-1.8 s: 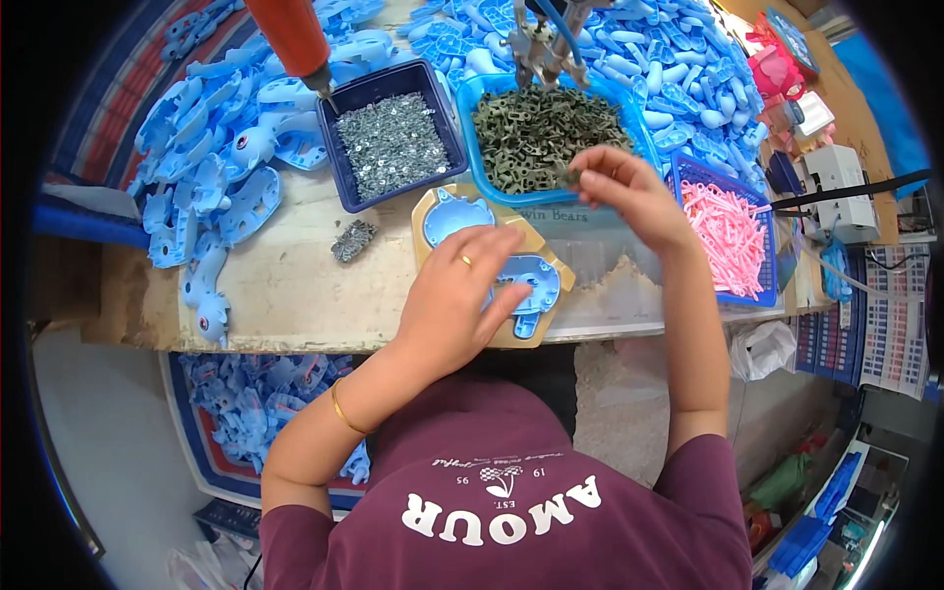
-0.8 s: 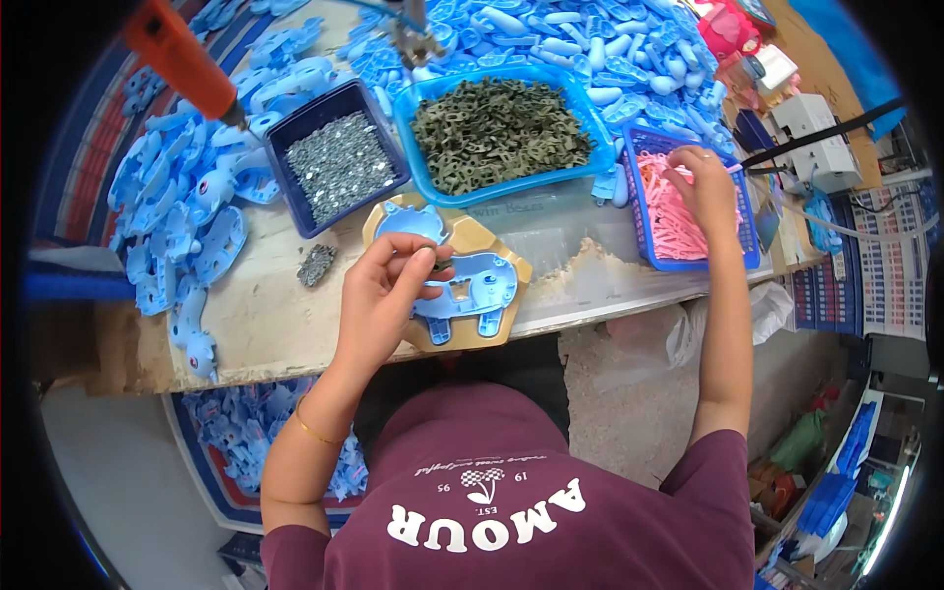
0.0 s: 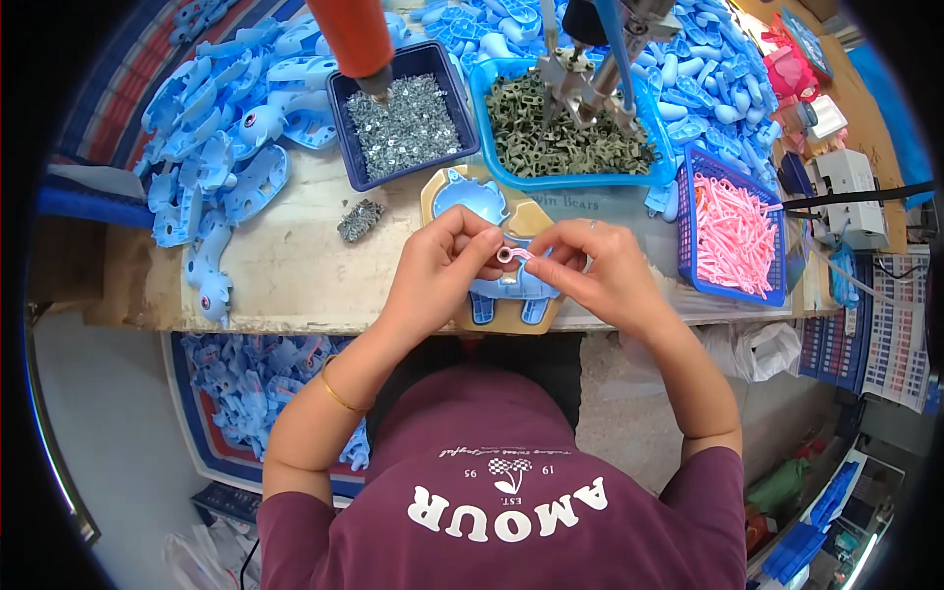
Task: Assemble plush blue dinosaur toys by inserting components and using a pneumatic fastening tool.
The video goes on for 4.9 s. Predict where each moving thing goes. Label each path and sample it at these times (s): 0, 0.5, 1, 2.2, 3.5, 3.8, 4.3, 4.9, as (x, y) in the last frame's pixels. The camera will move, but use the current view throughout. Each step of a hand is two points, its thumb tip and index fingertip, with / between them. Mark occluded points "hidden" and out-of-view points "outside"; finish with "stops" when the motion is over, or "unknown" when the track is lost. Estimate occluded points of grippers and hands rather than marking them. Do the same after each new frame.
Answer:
small dark green plastic link: (501, 246) (480, 259) stops
pink plastic lever with ring end: (521, 255) (493, 271) (484, 271) (518, 271) stops
orange electric screwdriver: (351, 32) (351, 32) hidden (344, 33) (536, 6) (573, 23) (630, 74) (636, 156)
left hand: (494, 233)/(497, 244) (435, 217)/(446, 205) (473, 297)/(474, 276) (387, 179)/(387, 167) (408, 143)/(404, 139) (481, 208)/(472, 195) (526, 268)/(513, 244) (523, 294)/(523, 272)
right hand: (535, 268)/(536, 252) (502, 275)/(508, 265) (496, 272)/(498, 264) (240, 33)/outside (444, 78)/(445, 39) (442, 102)/(435, 55) (499, 157)/(492, 105) (556, 195)/(558, 166)

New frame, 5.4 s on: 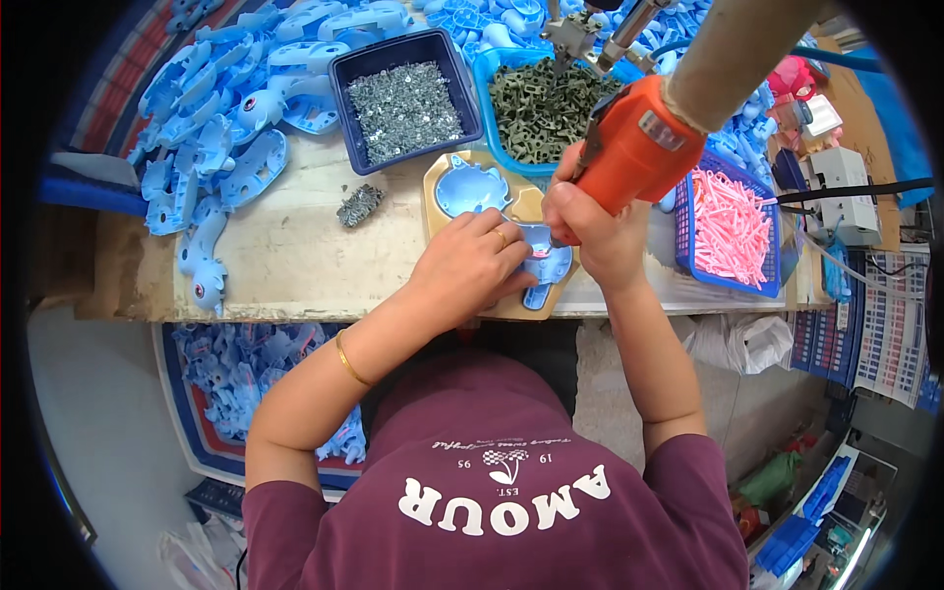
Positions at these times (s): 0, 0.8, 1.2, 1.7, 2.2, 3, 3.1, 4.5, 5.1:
blue dinosaur half shell with legs: (513, 236) (513, 236) (513, 236) (513, 236) (371, 367) hidden hidden hidden hidden
pink plastic lever with ring end: (538, 252) (538, 252) (538, 252) (538, 252) (386, 365) hidden hidden hidden hidden
orange electric screwdriver: (631, 150) (239, 37) stops
black and silver pneumatic fastening tool: (602, 32) (595, 7) (602, 136) (621, 147) outside stops
small blue dinosaur leg piece: hidden hidden hidden hidden hidden (618, 200) (590, 224) (483, 283) (483, 283)
small blue dinosaur leg piece: hidden hidden hidden hidden hidden (630, 184) (624, 190) (538, 277) (537, 293)
left hand: (526, 280)/(519, 259) (484, 302)/(498, 267) (495, 296)/(500, 256) (496, 295)/(501, 263) (326, 402)/(320, 389) (536, 301)/(576, 253) (558, 290)/(597, 253) (447, 289)/(461, 259) (131, 166)/(149, 152)

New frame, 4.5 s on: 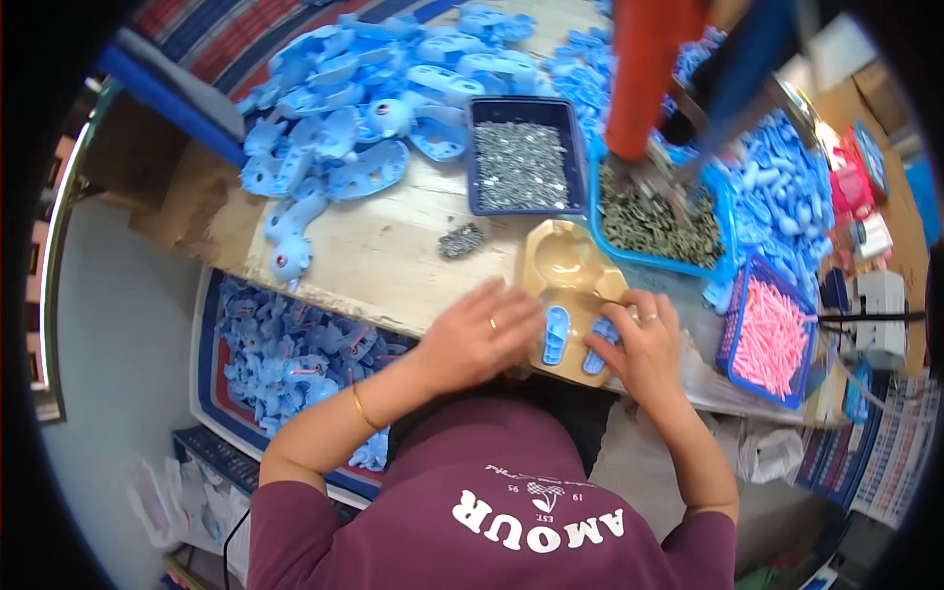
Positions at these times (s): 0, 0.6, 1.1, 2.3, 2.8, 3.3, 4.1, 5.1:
blue dinosaur half shell: hidden (302, 124) (578, 260) (584, 299) (574, 300) stops
small dark green plastic link: hidden hidden hidden hidden (654, 205) (623, 324) (593, 297) (584, 302)
pink plastic lever with ring end: hidden hidden hidden hidden hidden hidden (788, 281) (597, 308)
left hand: (518, 335)/(539, 312) (252, 118)/(272, 113) (460, 222)/(483, 204) (579, 346)/(601, 299) (580, 349)/(597, 304) (609, 314)/(616, 300) (574, 281)/(580, 281) (577, 289)/(576, 289)
right hand: (594, 336)/(608, 314) (614, 311)/(616, 296) (586, 326)/(608, 273) (606, 346)/(620, 301) (649, 203)/(654, 196) (623, 339)/(619, 321) (784, 274)/(784, 270) (598, 317)/(607, 306)

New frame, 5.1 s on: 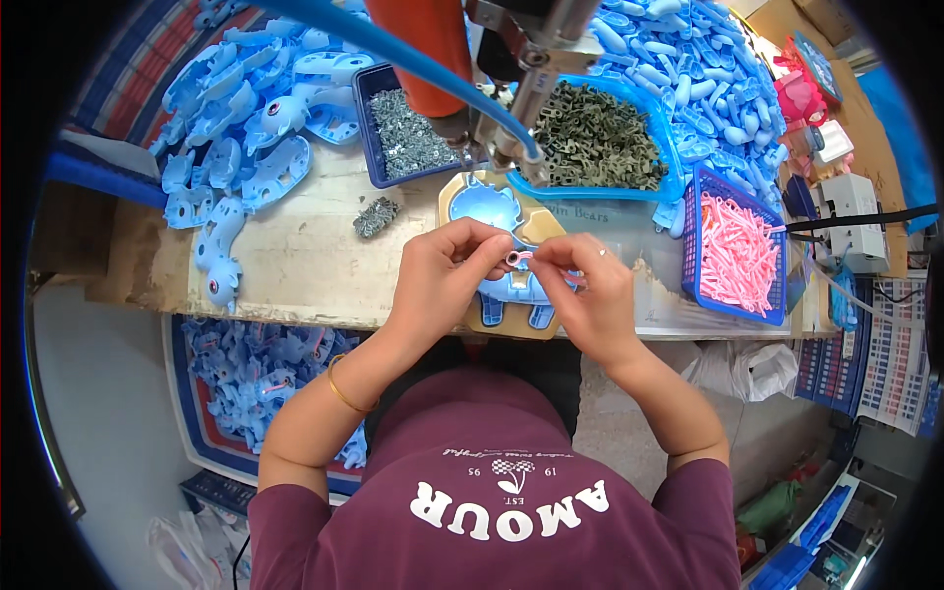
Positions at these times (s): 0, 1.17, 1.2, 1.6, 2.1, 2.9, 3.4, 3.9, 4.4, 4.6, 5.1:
orange electric screwdriver: (425, 52) (425, 52) (425, 52) (425, 52) (451, 26) outside outside (588, 11) (576, 66) (597, 72) (611, 113)
small dark green plastic link: (510, 254) (488, 262) (489, 262) hidden hidden hidden (488, 263) stops
pink plastic lever with ring end: (525, 257) (498, 273) (499, 274) (507, 268) (523, 267) stops
left hand: (504, 241)/(506, 241) (474, 286)/(485, 266) (475, 291)/(486, 271) (491, 311)/(488, 278) (489, 312)/(492, 276) (484, 268)/(490, 248) (435, 158)/(442, 141) (436, 151)/(430, 142) (504, 235)/(493, 218) (510, 247)/(500, 231) (522, 278)/(514, 252)
right hand: (534, 266)/(541, 252) (506, 275)/(510, 268) (506, 274)/(510, 267) (516, 277)/(517, 265) (549, 277)/(557, 273) outside (469, 9)/outside (473, 64)/(472, 30) (443, 126)/(448, 79) (464, 132)/(464, 88) (483, 190)/(487, 136)

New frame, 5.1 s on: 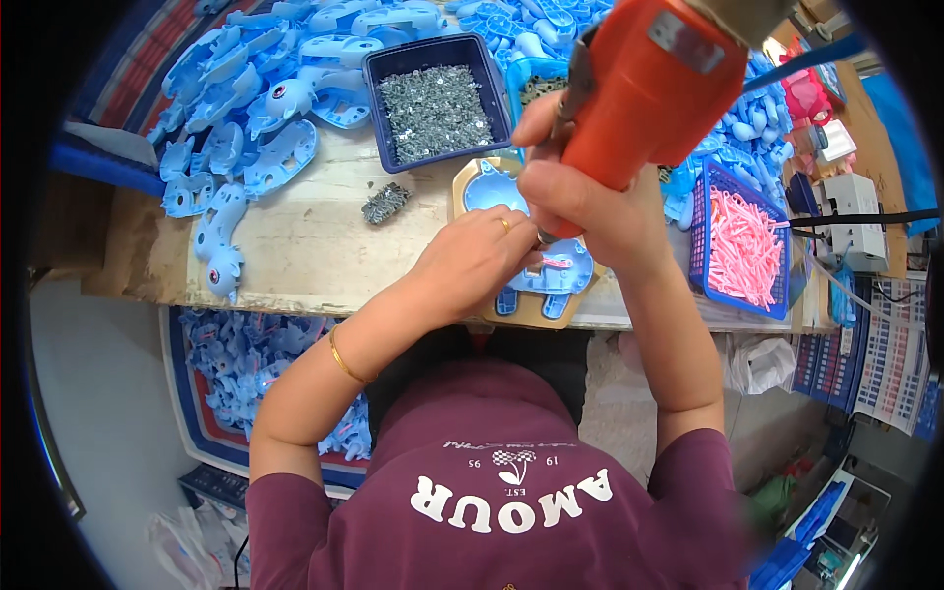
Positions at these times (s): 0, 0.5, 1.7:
orange electric screwdriver: (637, 106) (663, 162) (370, 6)
left hand: (536, 267)/(529, 241) (534, 292)/(537, 262) (483, 284)/(485, 254)
right hand: (515, 176)/(517, 121) (581, 197)/(585, 160) unknown

